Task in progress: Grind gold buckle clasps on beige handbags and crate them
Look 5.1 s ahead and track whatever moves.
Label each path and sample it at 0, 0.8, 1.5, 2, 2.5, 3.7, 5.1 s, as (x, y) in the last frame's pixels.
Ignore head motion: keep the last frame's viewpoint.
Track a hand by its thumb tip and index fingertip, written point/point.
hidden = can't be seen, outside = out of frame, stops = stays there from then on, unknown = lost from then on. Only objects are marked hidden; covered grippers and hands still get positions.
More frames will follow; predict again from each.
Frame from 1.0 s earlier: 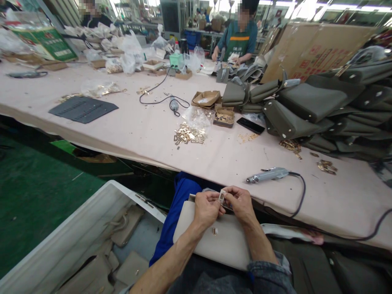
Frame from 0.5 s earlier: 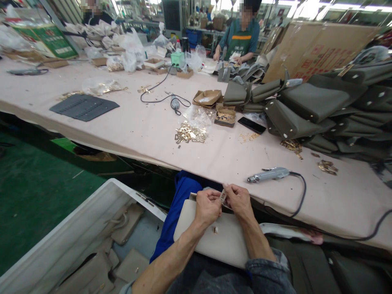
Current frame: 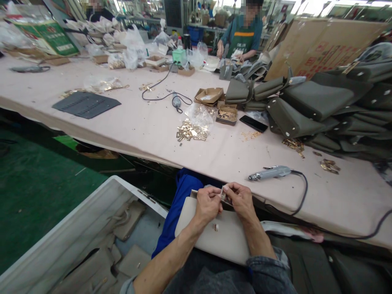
beige handbag: (214, 229) (213, 226) (217, 216) (215, 221) (203, 213) (192, 205) (208, 223)
gold buckle clasp: (223, 194) (220, 189) (223, 184) (222, 185) (219, 188) stops
left hand: (222, 196)/(224, 194) (226, 191)/(227, 200) (228, 184)/(229, 192) (228, 185)/(229, 190) (223, 186)/(227, 191) (214, 185)/(220, 186) (220, 187)/(227, 189)
right hand: (224, 186)/(224, 192) (220, 184)/(221, 191) (225, 175)/(224, 186) (225, 175)/(225, 185) (219, 176)/(222, 186) (197, 134)/(195, 136) (221, 180)/(222, 181)

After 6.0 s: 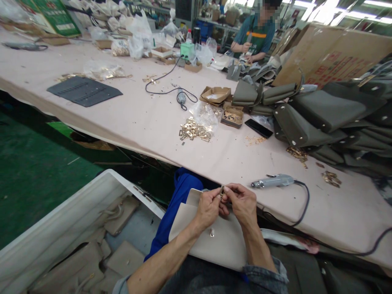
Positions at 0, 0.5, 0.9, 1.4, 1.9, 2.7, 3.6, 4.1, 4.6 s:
beige handbag: (209, 231) (209, 231) (209, 232) (209, 232) (212, 232) (214, 236) stops

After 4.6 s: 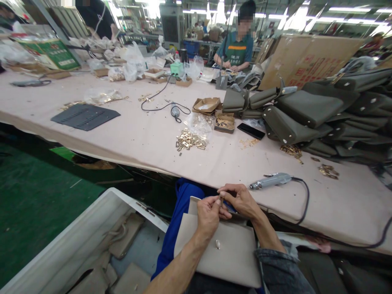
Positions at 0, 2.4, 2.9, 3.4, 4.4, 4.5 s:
beige handbag: (217, 244) (225, 204) stops
grey corded electric rotary tool: (271, 180) (285, 156) stops
gold buckle clasp: (220, 198) (223, 190) stops
left hand: (223, 197)/(225, 201) (226, 189)/(224, 194) unknown
right hand: (221, 193)/(218, 195) (291, 144)/(290, 151) stops

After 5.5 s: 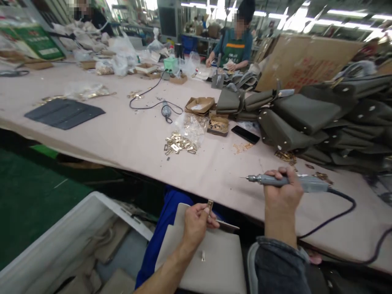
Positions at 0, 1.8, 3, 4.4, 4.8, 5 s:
beige handbag: (201, 252) (196, 259) (209, 228) stops
grey corded electric rotary tool: (287, 182) hidden (281, 170) stops
gold buckle clasp: (210, 205) (209, 224) (211, 208) (211, 205) stops
left hand: (211, 207)/(211, 212) (215, 223)/(214, 230) (214, 211)/(212, 211) (214, 208)/(213, 207) stops

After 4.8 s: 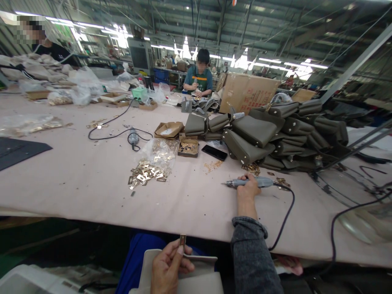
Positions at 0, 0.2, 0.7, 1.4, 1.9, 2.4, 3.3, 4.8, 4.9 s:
beige handbag: (181, 276) (181, 277) (182, 280) (181, 284) (183, 285) (182, 285) (182, 286) outside outside
grey corded electric rotary tool: (249, 182) (249, 183) (248, 182) (266, 193) (266, 193) (267, 194) hidden (267, 209) (258, 216)

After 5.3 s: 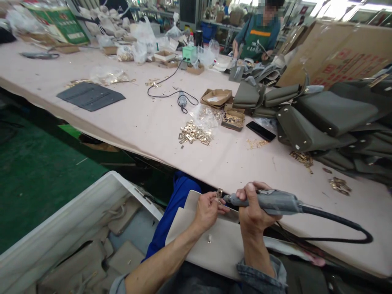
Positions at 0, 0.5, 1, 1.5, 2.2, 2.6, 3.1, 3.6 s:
beige handbag: (206, 237) (205, 235) (205, 238) (206, 240) (207, 242) (209, 245) (211, 246) outside
grey corded electric rotary tool: (263, 202) (256, 201) (245, 198) (271, 196) (280, 190) stops
gold buckle clasp: (219, 194) (219, 194) (218, 198) (222, 200) (223, 199) (220, 217) (224, 225) (291, 288)
left hand: (222, 195)/(224, 198) (222, 195)/(224, 197) (222, 199)/(225, 203) (224, 201)/(227, 203) (224, 202)/(225, 203) (224, 215)/(224, 213) (227, 229)/(227, 224) outside/(289, 268)
right hand: (249, 184)/(256, 186) (239, 185)/(245, 185) (222, 190)/(223, 190) (252, 189)/(254, 188) unknown

